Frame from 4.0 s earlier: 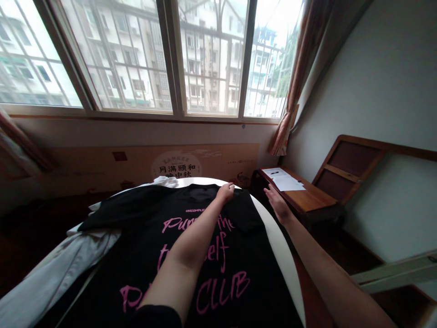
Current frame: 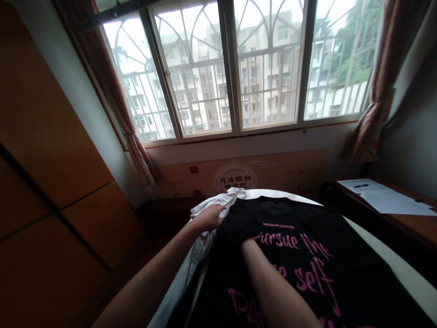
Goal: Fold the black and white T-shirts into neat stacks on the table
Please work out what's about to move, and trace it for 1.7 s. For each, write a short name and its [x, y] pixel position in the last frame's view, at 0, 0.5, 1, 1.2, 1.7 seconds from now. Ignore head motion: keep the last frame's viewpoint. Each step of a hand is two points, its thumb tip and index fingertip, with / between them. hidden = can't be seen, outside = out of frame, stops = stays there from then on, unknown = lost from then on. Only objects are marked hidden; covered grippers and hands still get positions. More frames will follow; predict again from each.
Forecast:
left hand: [225, 221]/[230, 210] [219, 234]/[225, 218] [225, 241]/[230, 223] [226, 245]/[233, 223] [243, 213]/[241, 203]

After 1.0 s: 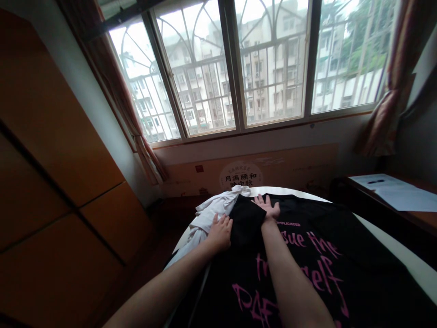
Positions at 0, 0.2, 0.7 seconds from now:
left hand: [229, 238]/[234, 220] [230, 242]/[237, 220] [247, 210]/[245, 200]
right hand: [277, 187]/[269, 183] [303, 186]/[295, 174] [290, 195]/[285, 189]

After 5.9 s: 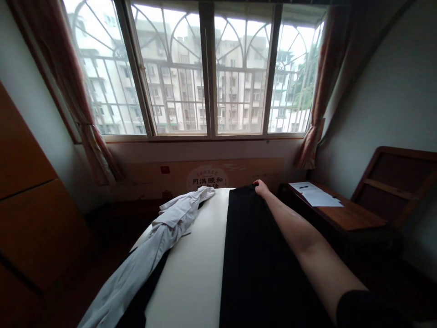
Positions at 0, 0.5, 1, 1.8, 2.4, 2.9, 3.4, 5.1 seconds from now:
black T-shirt with pink lettering: [263, 264] [266, 263] [285, 281] [299, 326] [291, 315] [293, 321] [291, 320] [266, 260]
right hand: [252, 184]/[253, 184] [271, 196]/[272, 194] [349, 289]/[328, 265] outside outside outside outside [237, 201]/[237, 195]

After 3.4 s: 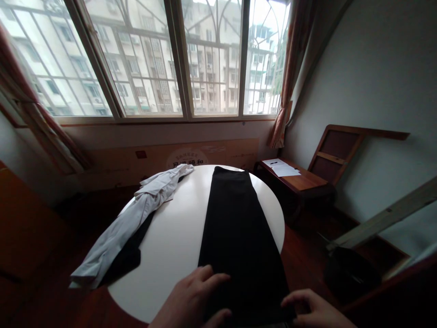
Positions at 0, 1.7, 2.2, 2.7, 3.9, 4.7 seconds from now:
black T-shirt with pink lettering: [240, 232] [235, 215] [235, 214] [232, 209] [239, 235] [239, 235]
right hand: [294, 324]/[283, 305] [212, 175]/[213, 171] [211, 174]/[212, 171] [229, 176]/[225, 167] [286, 290]/[275, 277] [295, 320]/[277, 288]

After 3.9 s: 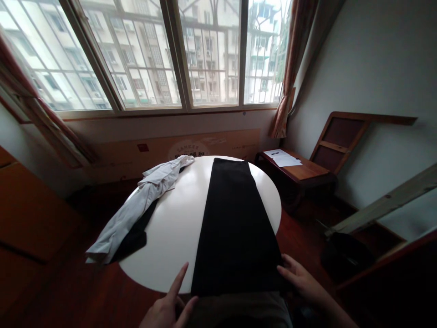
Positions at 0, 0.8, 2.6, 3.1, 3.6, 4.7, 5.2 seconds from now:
black T-shirt with pink lettering: [236, 219] [235, 219] hidden [229, 216] [231, 203] [231, 203] [230, 198]
left hand: [187, 296]/[185, 265] [183, 294]/[201, 274] unknown
right hand: [278, 265]/[269, 255] [284, 289]/[269, 263] unknown

